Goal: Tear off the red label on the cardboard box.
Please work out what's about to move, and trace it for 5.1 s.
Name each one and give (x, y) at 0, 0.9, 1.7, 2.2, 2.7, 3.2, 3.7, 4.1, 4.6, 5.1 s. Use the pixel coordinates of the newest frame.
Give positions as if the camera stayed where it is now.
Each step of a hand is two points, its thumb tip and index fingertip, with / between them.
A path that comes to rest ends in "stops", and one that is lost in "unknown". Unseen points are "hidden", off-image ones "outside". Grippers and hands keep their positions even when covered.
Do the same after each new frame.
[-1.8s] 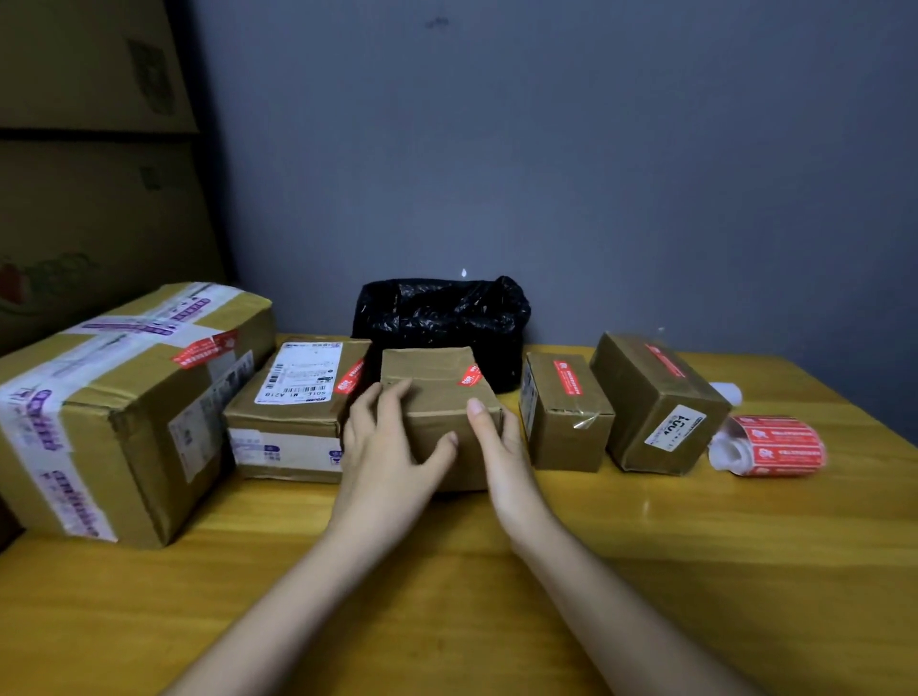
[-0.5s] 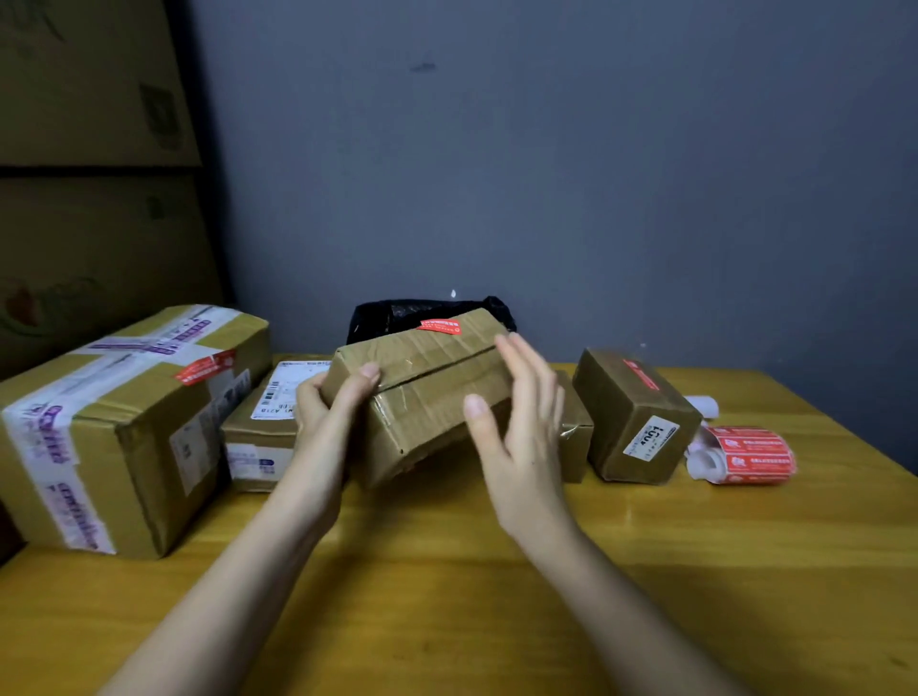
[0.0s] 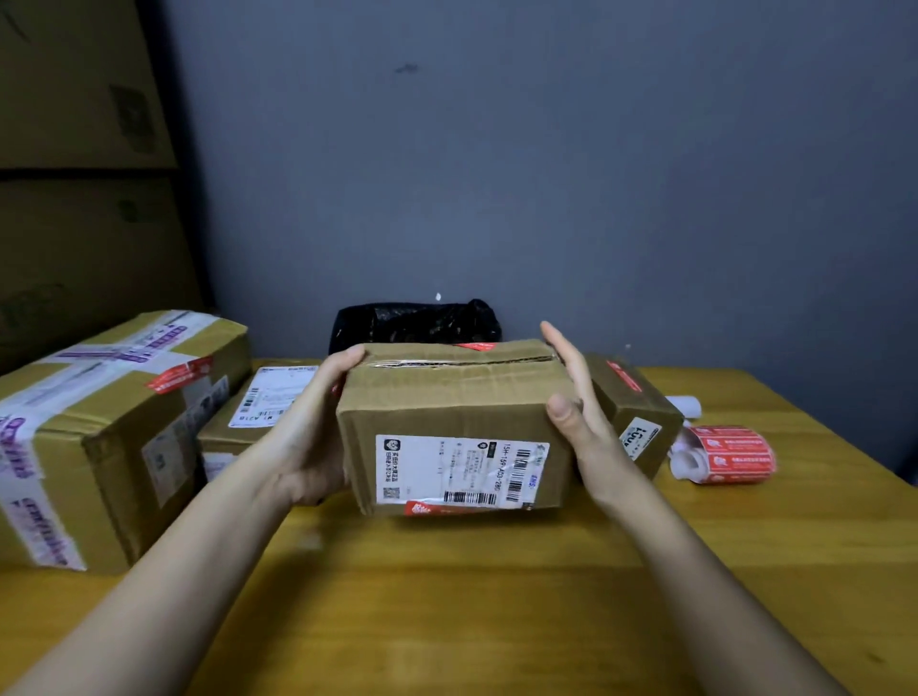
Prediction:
cardboard box with white shipping label: (456, 431) (464, 405) (454, 399) (458, 396) (459, 423) (453, 423) (448, 418) (444, 413) (436, 401) (432, 396)
red sticker label: (448, 509) (447, 470) (454, 428) (455, 410) (451, 393) (451, 395) (450, 396) (454, 399) (453, 402) (446, 392)
left hand: (371, 347)/(416, 381) (395, 400)/(416, 407) (401, 378)/(412, 397) (372, 371)/(412, 377) (355, 383)/(366, 386) (349, 376)/(362, 382) (333, 391)/(338, 398) (377, 385)/(360, 390) (386, 395)/(337, 387) (368, 395)/(342, 385)
right hand: (544, 394)/(539, 320) (538, 329)/(511, 352) (489, 424)/(525, 347) (500, 410)/(518, 360) (496, 396)/(505, 356) (501, 386)/(504, 367) (501, 387)/(498, 376) (502, 388)/(504, 385) (493, 394)/(495, 389) (498, 401)/(495, 374)

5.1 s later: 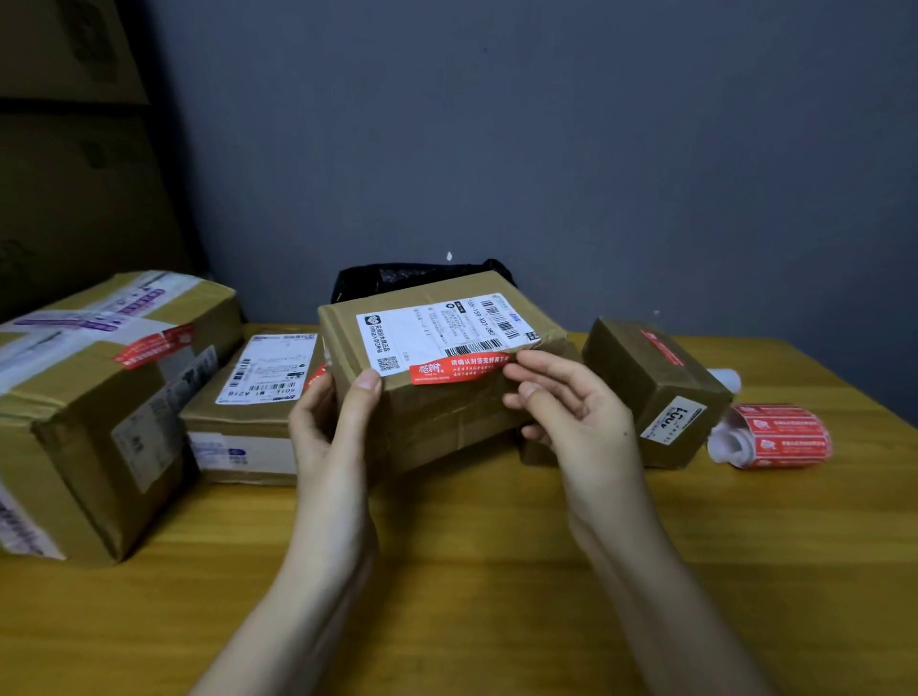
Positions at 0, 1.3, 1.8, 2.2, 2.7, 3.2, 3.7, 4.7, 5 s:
cardboard box with white shipping label: (445, 373) (470, 367) (474, 367) (470, 347) (453, 339) (435, 340) (428, 340) (463, 362) (453, 347)
red sticker label: (462, 369) (473, 355) (486, 366) (497, 385) (489, 391) (485, 393) (486, 392) (613, 275) (619, 259)
left hand: (369, 373)/(340, 359) (372, 363)/(393, 345) (387, 372)/(389, 349) (412, 397)/(358, 336) (403, 400)/(340, 335) (405, 401)/(325, 336) (391, 399)/(325, 334) (356, 357)/(363, 340) (344, 339)/(356, 322)
right hand: (523, 381)/(521, 349) (526, 390)/(522, 354) (536, 384)/(529, 367) (545, 376)/(538, 381) (536, 381)/(540, 389) (526, 389)/(524, 392) (535, 394)/(529, 392) (520, 392)/(603, 307) (516, 370)/(605, 288)

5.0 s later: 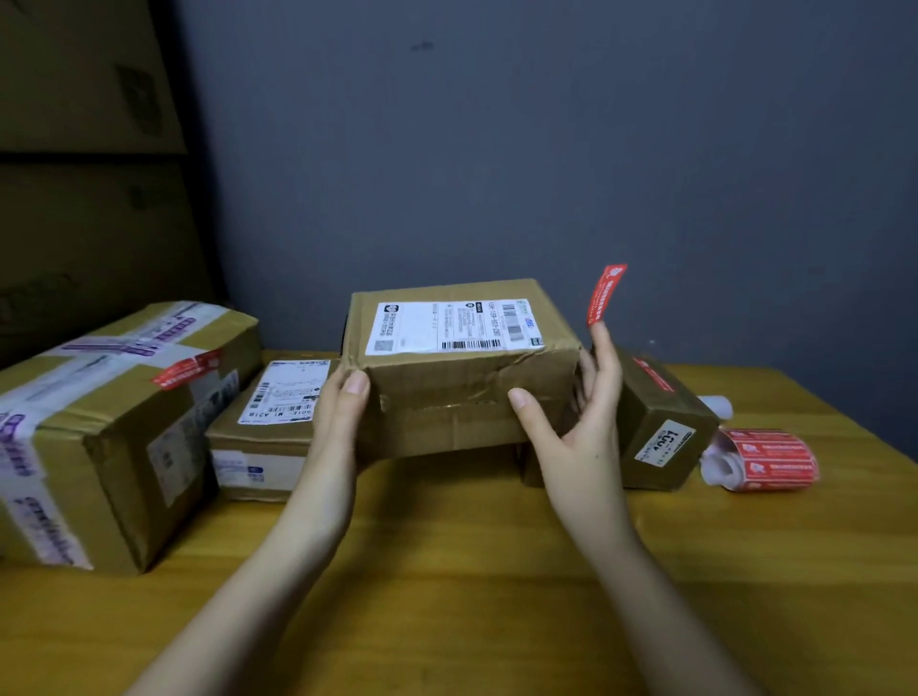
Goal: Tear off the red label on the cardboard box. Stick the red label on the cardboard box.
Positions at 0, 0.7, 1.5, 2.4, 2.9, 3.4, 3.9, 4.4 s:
cardboard box with white shipping label: (459, 370) (449, 411) (469, 526) (488, 523) stops
red sticker label: (605, 294) (576, 318) (540, 347) (502, 381) (500, 397) (493, 435) (487, 466) (486, 470)
red sticker label: hidden hidden (464, 613) (481, 603) stops
left hand: (362, 363)/(370, 348) (433, 522)/(328, 342) (414, 543)/(390, 408) (460, 384)/(448, 412) (454, 387)/(441, 413) (447, 413)/(428, 441) (459, 433)/(428, 451) (448, 462)/(412, 469)
right hand: (516, 392)/(593, 318) (507, 374)/(604, 283) (583, 359)/(571, 352) (554, 367)/(541, 380) (547, 377)/(548, 400) (531, 416)/(550, 444) (516, 433)/(540, 459) (517, 433)/(541, 456)

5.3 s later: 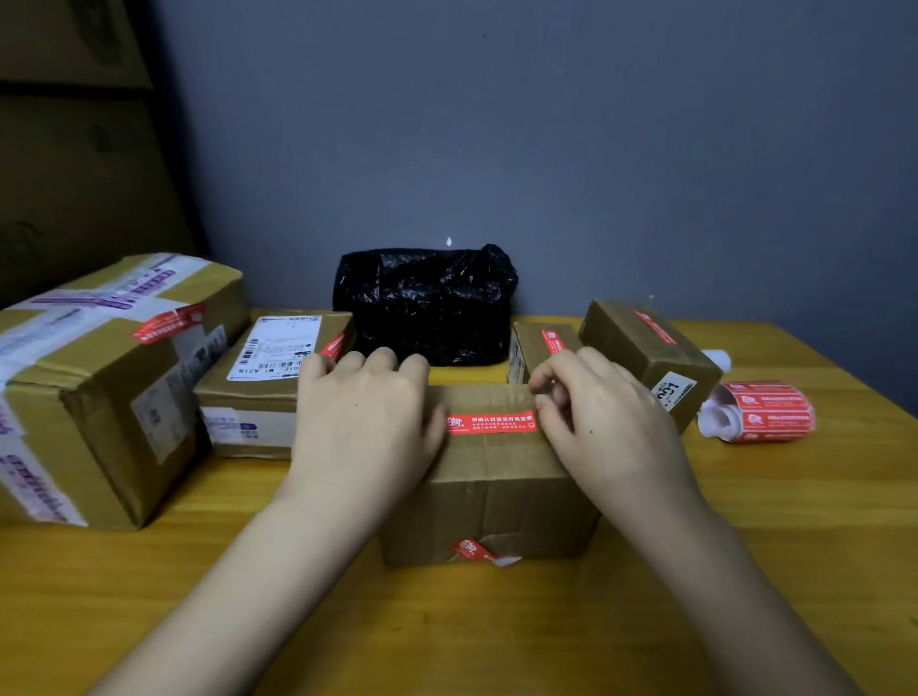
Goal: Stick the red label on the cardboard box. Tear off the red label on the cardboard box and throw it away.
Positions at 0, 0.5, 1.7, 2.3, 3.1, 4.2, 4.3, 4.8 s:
cardboard box with white shipping label: (489, 475) (489, 475) (489, 475) (489, 475) (492, 464) (495, 362) (498, 365) (486, 365)
red sticker label: (491, 423) (488, 403) (488, 403) (485, 403) (482, 404) hidden hidden hidden
red sticker label: (482, 554) (482, 554) (482, 554) (482, 554) (485, 542) (506, 390) (510, 383) (491, 346)
left hand: (431, 407)/(400, 409) (469, 464)/(460, 405) (484, 444)/(461, 388) (483, 444)/(475, 405) (441, 470)/(425, 387) (418, 323)/(387, 325) (435, 336)/(405, 337) (383, 326)/(422, 346)
right hand: (546, 386)/(536, 383) (528, 448)/(519, 402) (524, 409)/(516, 347) (508, 429)/(483, 400) (538, 473)/(569, 360) (572, 347)/(562, 322) (568, 333)/(557, 326) (578, 325)/(576, 286)

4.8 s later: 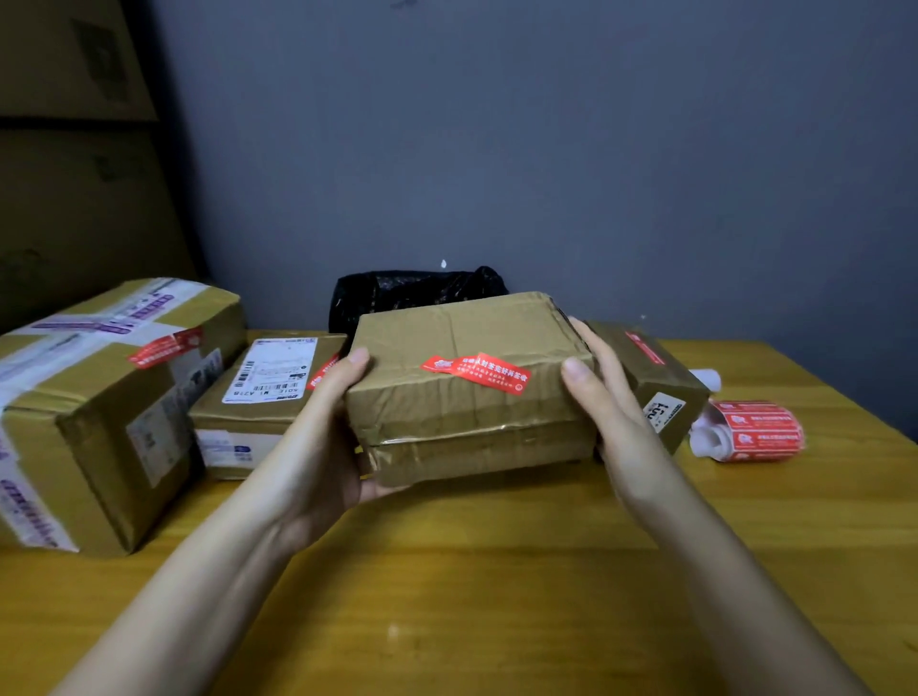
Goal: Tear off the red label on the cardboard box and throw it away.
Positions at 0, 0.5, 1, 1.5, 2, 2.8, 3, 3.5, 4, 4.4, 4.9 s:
cardboard box with white shipping label: (473, 390) (476, 396) (473, 395) (464, 380) (447, 363) (449, 357) (447, 354) (452, 357) stops
red sticker label: (478, 372) (483, 363) (486, 367) (473, 341) (464, 333) (476, 335) (472, 331) (478, 336) (479, 337) (486, 350) (488, 353)
left hand: (375, 351)/(414, 370) (394, 355)/(417, 364) (393, 299)/(406, 335) (377, 358)/(433, 367) (377, 368)/(420, 361) (386, 371)/(403, 356) (385, 368)/(405, 354) (389, 370)/(407, 353) (391, 370)/(409, 355) (392, 381)/(399, 370) (394, 382)/(392, 362)
right hand: (563, 350)/(562, 311) (542, 372)/(559, 318) (516, 382)/(529, 349) (525, 383)/(546, 347) (508, 393)/(518, 328) (518, 382)/(510, 342) (520, 389)/(530, 325) (520, 388)/(525, 324) (528, 386)/(529, 332) (535, 362)/(541, 334) (544, 350)/(541, 349)

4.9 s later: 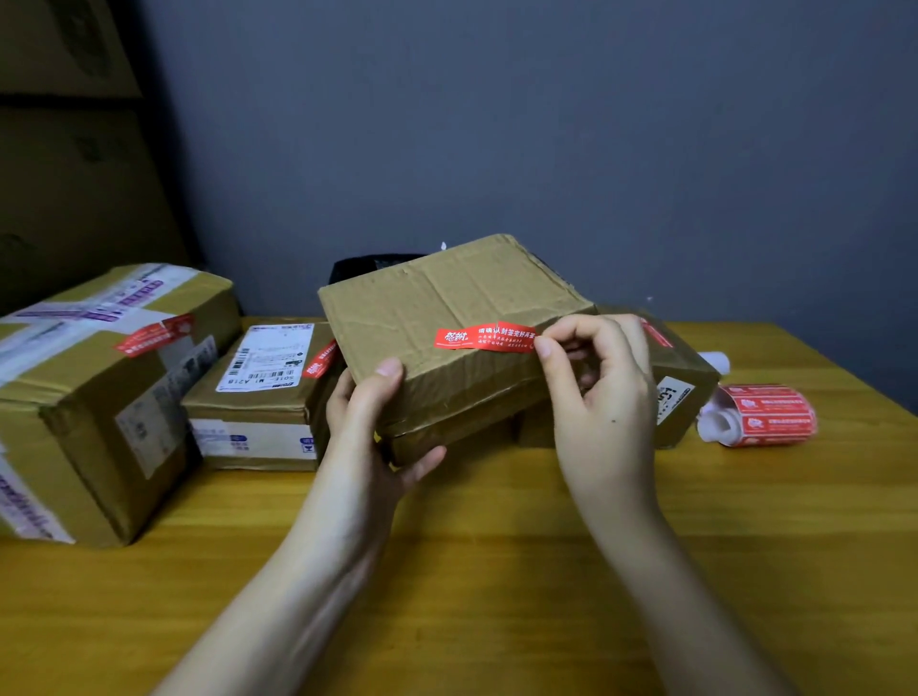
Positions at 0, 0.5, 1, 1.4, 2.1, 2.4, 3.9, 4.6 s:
cardboard box with white shipping label: (456, 346) (444, 342) (426, 324) (417, 323) (402, 332) (415, 332) (451, 475) (510, 507)
red sticker label: (488, 337) (483, 339) (481, 351) (481, 359) (507, 364) (571, 323) (579, 375) (584, 360)
left hand: (389, 369)/(387, 348) (391, 369)/(377, 340) (393, 372)/(320, 312) (402, 381)/(304, 313) (402, 387)/(295, 312) (338, 358)/(319, 334) (377, 540)/(336, 317) (451, 538)/(402, 380)
right hand: (547, 333)/(544, 333) (525, 347)/(535, 335) (515, 359)/(509, 338) (507, 351)/(502, 333) (486, 364)/(493, 374) (557, 318)/(552, 332) (571, 373)/(562, 382) (573, 368)/(567, 367)

